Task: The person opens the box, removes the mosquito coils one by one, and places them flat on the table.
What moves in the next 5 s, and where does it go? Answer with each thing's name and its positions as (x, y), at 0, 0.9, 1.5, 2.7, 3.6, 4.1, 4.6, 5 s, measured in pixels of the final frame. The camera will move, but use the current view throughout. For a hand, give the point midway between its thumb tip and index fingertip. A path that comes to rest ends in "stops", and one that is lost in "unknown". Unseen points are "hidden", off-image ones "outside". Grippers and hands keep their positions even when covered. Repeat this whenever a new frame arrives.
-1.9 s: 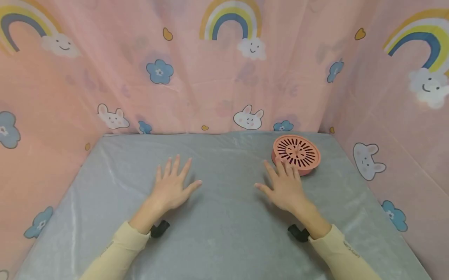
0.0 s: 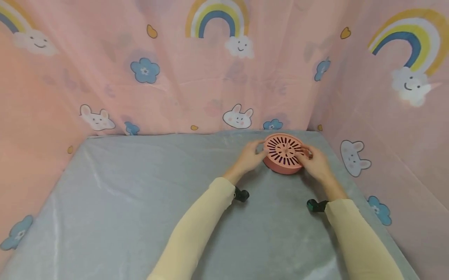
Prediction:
round pink box base: (284, 156) (282, 155) (262, 154) (219, 151) (210, 157) stops
pink slotted lid: (285, 150) (282, 150) (262, 147) (219, 146) (210, 153) stops
left hand: (272, 145) (272, 147) (253, 147) (211, 148) (201, 156) stops
right hand: (304, 148) (301, 149) (283, 147) (239, 143) (229, 151) (231, 152) (234, 147) (224, 145)

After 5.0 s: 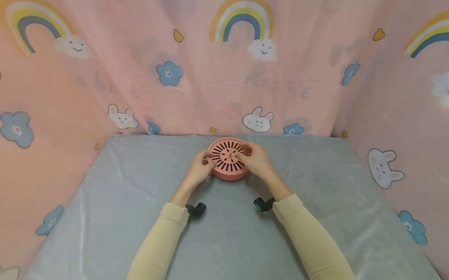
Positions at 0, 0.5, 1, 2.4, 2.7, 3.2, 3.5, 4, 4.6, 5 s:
pink slotted lid: (229, 156) (229, 156) (229, 156) (244, 152) (254, 149) (269, 144) (269, 148) (266, 153) stops
right hand: (243, 149) (235, 148) (233, 149) (249, 145) (259, 141) (276, 137) (275, 140) (271, 145) (273, 144) (268, 138)

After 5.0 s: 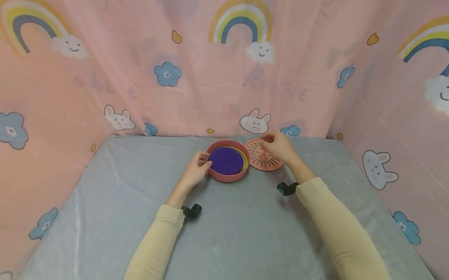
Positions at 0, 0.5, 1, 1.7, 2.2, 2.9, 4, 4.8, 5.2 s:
purple mosquito coil: (226, 161) (226, 161) (226, 161) (225, 161) (225, 161) (229, 159) (235, 155) (263, 154) (280, 157)
right hand: (265, 140) (251, 143) (236, 145) (229, 148) (230, 150) (234, 147) (243, 141) (272, 140) (290, 143)

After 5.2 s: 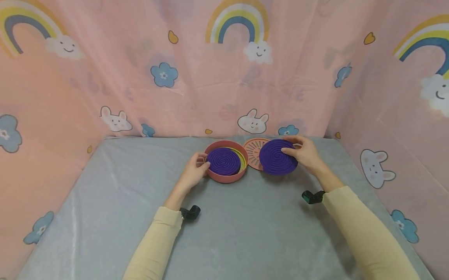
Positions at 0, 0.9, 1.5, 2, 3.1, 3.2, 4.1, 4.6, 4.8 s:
purple mosquito coil: (279, 157) (302, 162) (301, 164) stops
right hand: (288, 143) (313, 149) (313, 154) (314, 147) (267, 140) (260, 140) (231, 144) (226, 147) (227, 148)

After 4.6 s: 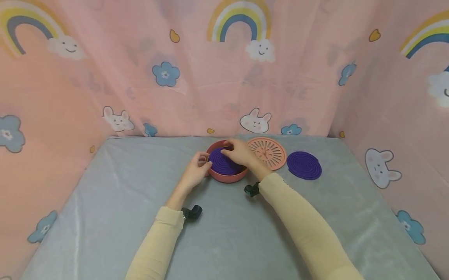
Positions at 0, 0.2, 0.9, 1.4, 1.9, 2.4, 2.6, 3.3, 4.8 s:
purple mosquito coil: (226, 161) (226, 161) (228, 160) (227, 159) (228, 159) (238, 158) (245, 159) (282, 164) (342, 182)
right hand: (228, 147) (229, 148) (233, 147) (234, 148) (238, 145) (249, 144) (255, 145) (294, 150) (357, 171)

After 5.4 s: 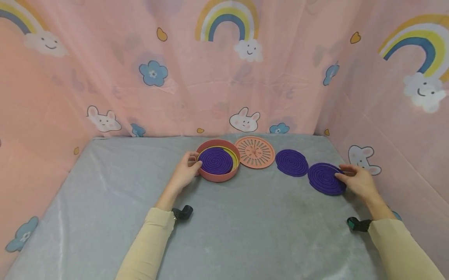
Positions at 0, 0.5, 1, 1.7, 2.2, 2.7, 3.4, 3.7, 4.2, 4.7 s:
right hand: (342, 169) (332, 160) (302, 150) (259, 148) (239, 150) (226, 147) (218, 146) (218, 149) (219, 148) (223, 146)

